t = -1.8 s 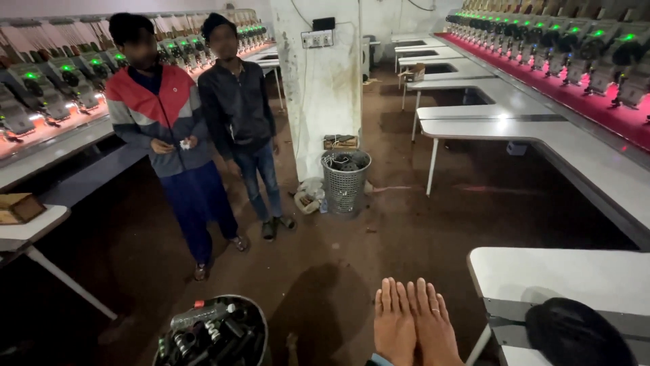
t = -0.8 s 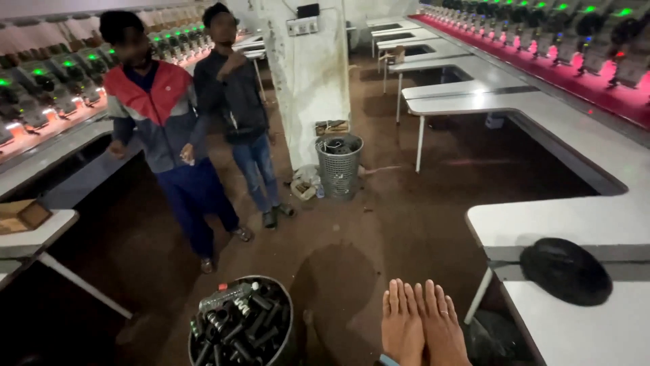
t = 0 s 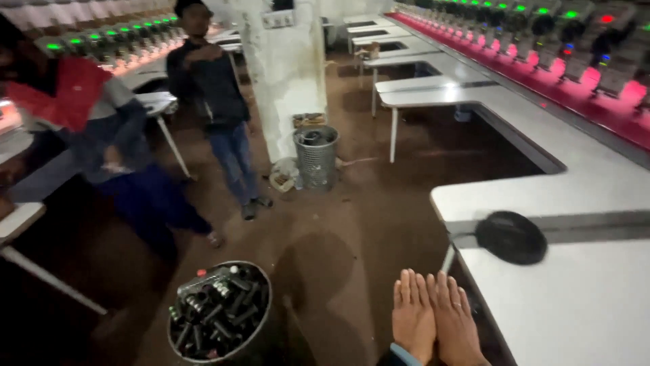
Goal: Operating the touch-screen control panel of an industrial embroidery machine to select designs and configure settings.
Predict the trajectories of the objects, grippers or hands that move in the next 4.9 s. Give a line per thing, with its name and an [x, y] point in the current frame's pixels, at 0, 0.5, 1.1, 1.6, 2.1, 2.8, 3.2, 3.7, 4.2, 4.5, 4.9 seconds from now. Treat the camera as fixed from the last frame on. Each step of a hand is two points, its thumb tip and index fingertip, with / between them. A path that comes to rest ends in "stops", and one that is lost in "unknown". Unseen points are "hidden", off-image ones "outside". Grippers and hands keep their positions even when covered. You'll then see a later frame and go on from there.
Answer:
left hand: [425, 301]/[419, 275] [483, 337]/[481, 305] outside outside unknown
right hand: [435, 314]/[431, 280] [482, 348]/[493, 311] outside unknown

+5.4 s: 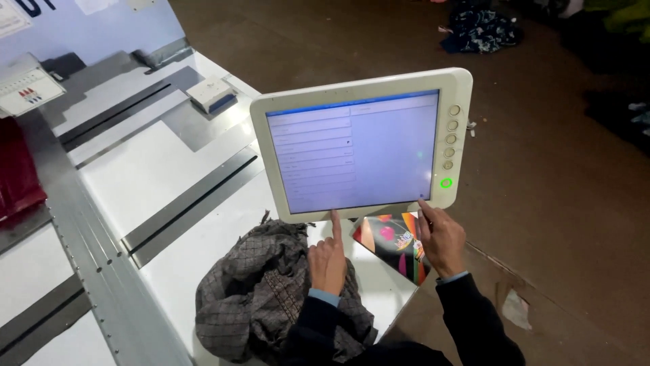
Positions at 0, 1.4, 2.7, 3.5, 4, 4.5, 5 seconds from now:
left hand: [331, 245]/[333, 211] [324, 247]/[333, 212] [331, 256]/[335, 226] [326, 253]/[332, 213] [327, 254]/[334, 213] [322, 250]/[330, 213] [321, 249]/[328, 212]
right hand: [420, 215]/[420, 203] [358, 226]/[352, 194] [290, 189]/[286, 148] [308, 166]/[325, 119] [318, 181]/[326, 142] [378, 219]/[375, 211] [348, 239]/[338, 212]

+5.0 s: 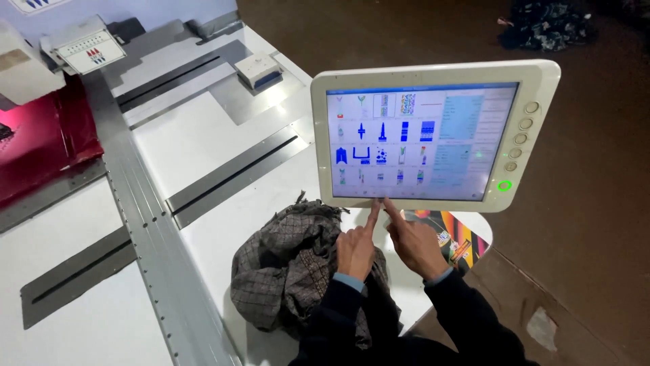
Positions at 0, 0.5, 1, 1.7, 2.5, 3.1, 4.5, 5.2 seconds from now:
right hand: [390, 229]/[383, 200] [405, 237]/[396, 210] [401, 232]/[397, 210] [408, 228]/[406, 203] [407, 230]/[402, 206] [411, 228]/[410, 206] [401, 227]/[393, 201] [387, 226]/[372, 198]

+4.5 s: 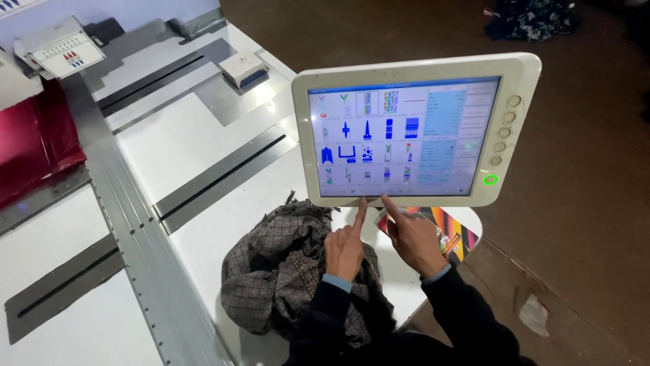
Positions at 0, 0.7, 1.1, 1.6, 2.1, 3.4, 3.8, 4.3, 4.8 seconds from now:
left hand: [349, 235]/[362, 200] [351, 235]/[361, 209] [350, 234]/[361, 205] [349, 234]/[362, 200] [348, 233]/[361, 199] [349, 235]/[363, 199] [349, 235]/[362, 201] [357, 238]/[359, 231] [352, 238]/[359, 210]
right hand: [390, 224]/[381, 199] [375, 224]/[360, 196] [377, 222]/[364, 197] [381, 225]/[373, 205] [384, 223]/[376, 207] [377, 229]/[366, 202] [376, 228]/[367, 202] [372, 226]/[353, 199] [374, 231]/[357, 203]

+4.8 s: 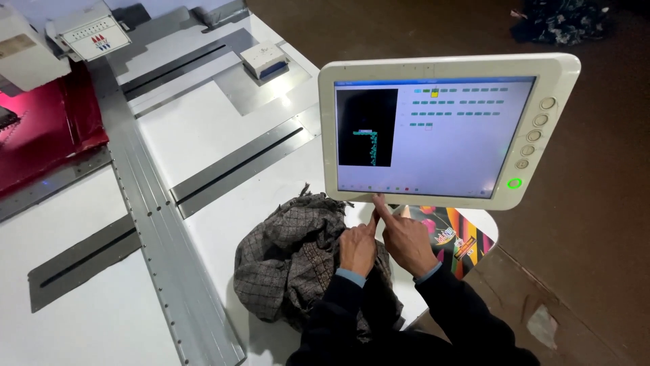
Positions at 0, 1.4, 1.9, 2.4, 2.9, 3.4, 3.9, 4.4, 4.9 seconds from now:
left hand: [367, 235]/[375, 207] [366, 235]/[374, 207] [366, 234]/[375, 208] [366, 236]/[375, 208] [368, 231]/[368, 232] [368, 232]/[368, 238] [373, 229]/[370, 239] [370, 231]/[369, 238] [368, 237]/[376, 206]
right hand: [390, 230]/[375, 200] [392, 228]/[377, 194] [394, 231]/[379, 195] [396, 230]/[378, 194] [382, 223]/[360, 194] [384, 227]/[361, 196] [381, 232]/[362, 198] [382, 231]/[363, 197] [396, 230]/[381, 196]

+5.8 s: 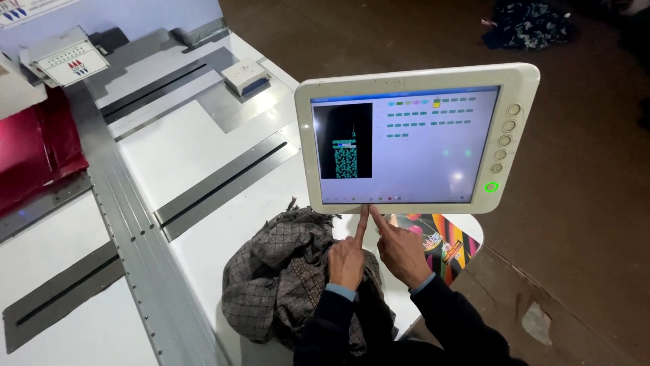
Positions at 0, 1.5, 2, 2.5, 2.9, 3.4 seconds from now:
left hand: [352, 244]/[363, 209] [352, 246]/[362, 209] [344, 242]/[353, 206] [344, 239]/[349, 204] [341, 239]/[345, 205] [339, 238]/[336, 204]

